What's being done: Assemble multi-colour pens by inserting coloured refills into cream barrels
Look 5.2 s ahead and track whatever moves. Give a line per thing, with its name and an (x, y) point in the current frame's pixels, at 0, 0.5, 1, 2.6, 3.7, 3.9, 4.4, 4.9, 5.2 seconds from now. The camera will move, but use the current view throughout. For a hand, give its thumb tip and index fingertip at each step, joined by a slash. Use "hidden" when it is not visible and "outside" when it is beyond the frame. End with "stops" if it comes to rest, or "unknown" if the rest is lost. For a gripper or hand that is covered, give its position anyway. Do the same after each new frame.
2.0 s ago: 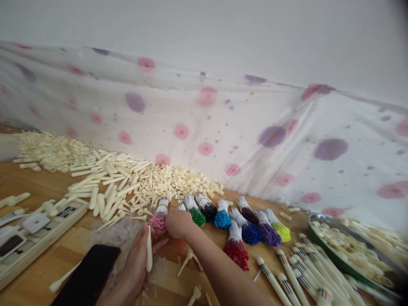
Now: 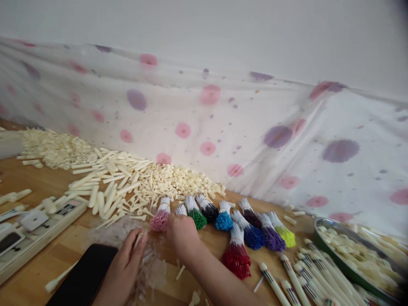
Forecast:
cream slotted pen barrel: (143, 243) (145, 246) (162, 262) (198, 305) outside outside (197, 301) (197, 292) (201, 287)
cream plastic pen insert: hidden (182, 193) (179, 237) (206, 288) (206, 293) hidden hidden hidden hidden
right hand: (171, 226)/(168, 227) (178, 195)/(180, 191) (179, 228)/(179, 224) (210, 282)/(208, 285) (201, 280)/(207, 294) (203, 279)/(209, 292) (200, 268)/(212, 287) (204, 256)/(214, 275) (210, 247)/(221, 267)

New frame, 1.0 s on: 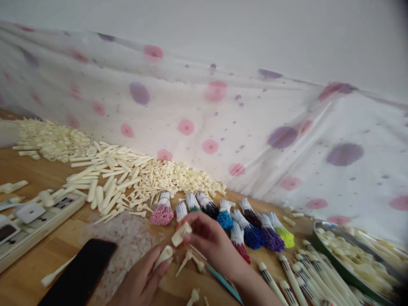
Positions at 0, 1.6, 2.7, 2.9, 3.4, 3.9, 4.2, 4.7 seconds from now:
cream slotted pen barrel: (163, 258) (200, 304) outside outside (198, 299) (198, 290) (202, 285) (197, 285)
cream plastic pen insert: (181, 235) (209, 287) (207, 292) hidden hidden hidden hidden hidden
right hand: (182, 225)/(181, 221) (213, 281)/(211, 284) (203, 278)/(208, 292) (205, 277)/(211, 291) (202, 266)/(214, 285) (206, 254)/(215, 273) (211, 246)/(222, 265) (209, 250)/(215, 266)

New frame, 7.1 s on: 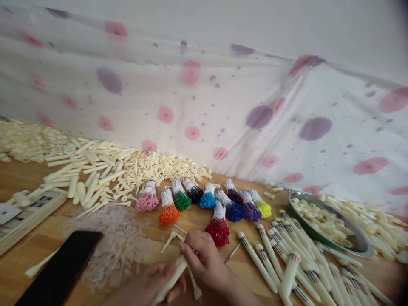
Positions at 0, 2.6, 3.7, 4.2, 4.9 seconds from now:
cream slotted pen barrel: (171, 280) (150, 232) (158, 253) (163, 253) (160, 248)
pink refill: hidden (176, 212) (170, 264) (172, 258) (171, 249)
left hand: (180, 259)/(180, 284) (151, 232)/(152, 231) (158, 248)/(156, 246) (162, 254)/(160, 250) (161, 252)/(160, 247)
right hand: (180, 242)/(189, 258) (184, 205)/(182, 213) (180, 296)/(169, 287) (176, 255)/(164, 266) (172, 250)/(170, 251)

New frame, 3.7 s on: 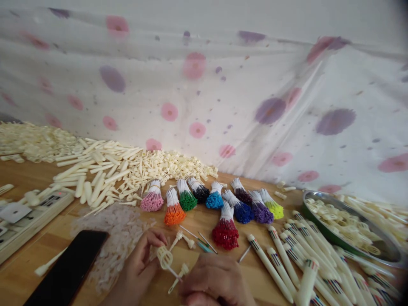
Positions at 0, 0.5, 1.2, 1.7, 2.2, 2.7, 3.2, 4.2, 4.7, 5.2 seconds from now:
cream slotted pen barrel: (163, 256) (168, 256) (165, 251) (165, 249) (164, 246) (160, 242) (164, 248) (169, 254) (170, 254) (177, 259)
pink refill: (175, 273) (177, 264) (176, 253) (179, 250) hidden hidden hidden hidden hidden hidden
teal tweezers: (205, 248) (205, 248) (205, 248) (205, 248) (205, 248) (205, 248) (208, 251) (198, 247) (195, 249) (195, 255)
left hand: (162, 251)/(160, 249) (167, 257)/(165, 252) (166, 254)/(165, 249) (165, 253)/(164, 249) (162, 250)/(161, 247) (159, 246)/(155, 242) (160, 251)/(158, 246) (167, 258)/(166, 256) (170, 260)/(172, 256) (168, 263)/(175, 256)
right hand: outside/(174, 298) (181, 262)/(169, 272) (177, 255)/(176, 255) (180, 248)/(177, 249) (189, 240)/(188, 242) (228, 256)/(231, 263) (215, 254)/(211, 255) (198, 251)/(194, 253) (199, 253)/(194, 258) (203, 258)/(195, 261)

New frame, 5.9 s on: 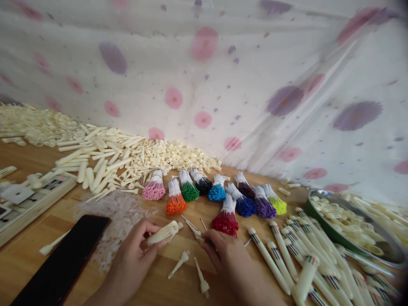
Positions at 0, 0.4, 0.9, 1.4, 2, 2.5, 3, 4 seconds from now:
cream slotted pen barrel: (163, 234) (152, 223) (154, 226) (158, 224) (166, 219) (169, 223) (173, 228) (178, 236)
teal tweezers: (203, 241) (198, 242) (216, 269) stops
orange refill: hidden hidden hidden (178, 202) (185, 218) (209, 217) (201, 230) (195, 233)
left hand: (162, 236)/(159, 236) (156, 225)/(149, 225) (158, 229)/(155, 230) (169, 219)/(165, 218) (173, 211)/(170, 212) (165, 226)/(167, 221) (164, 228)/(171, 226) (175, 239)/(177, 239)
right hand: (204, 242)/(203, 246) (200, 236)/(201, 238) (179, 198)/(182, 203) (177, 200)/(182, 200) (184, 215)/(186, 216) (228, 220)/(232, 232) (218, 229)/(223, 242) (199, 228)/(201, 237)

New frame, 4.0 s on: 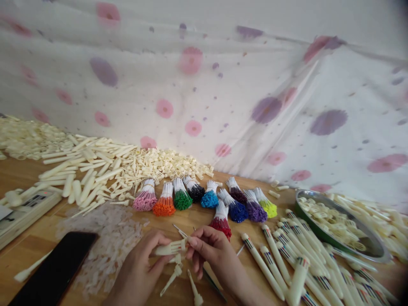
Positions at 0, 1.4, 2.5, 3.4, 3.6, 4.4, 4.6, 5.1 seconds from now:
cream slotted pen barrel: (170, 248) (171, 252) (166, 246) (158, 237) (161, 238) (167, 246) (168, 247) (173, 256)
orange refill: (186, 244) (179, 253) (172, 245) (163, 236) (165, 238) (170, 249) (171, 251) hidden
green refill: hidden hidden hidden (190, 205) (195, 208) (197, 247) (196, 248) (196, 257)
left hand: (166, 252)/(169, 251) (165, 252)/(170, 250) (156, 245)/(162, 244) (159, 239)/(156, 241) (157, 239)/(157, 238) (154, 246)/(162, 245) (156, 246)/(164, 247) (158, 250)/(167, 252)
right hand: (189, 238)/(192, 247) (190, 252)/(183, 262) (183, 254)/(177, 251) (191, 203)/(194, 209) (205, 215)/(208, 226) (211, 249)/(215, 261) (210, 249)/(214, 262) (204, 259)/(205, 267)

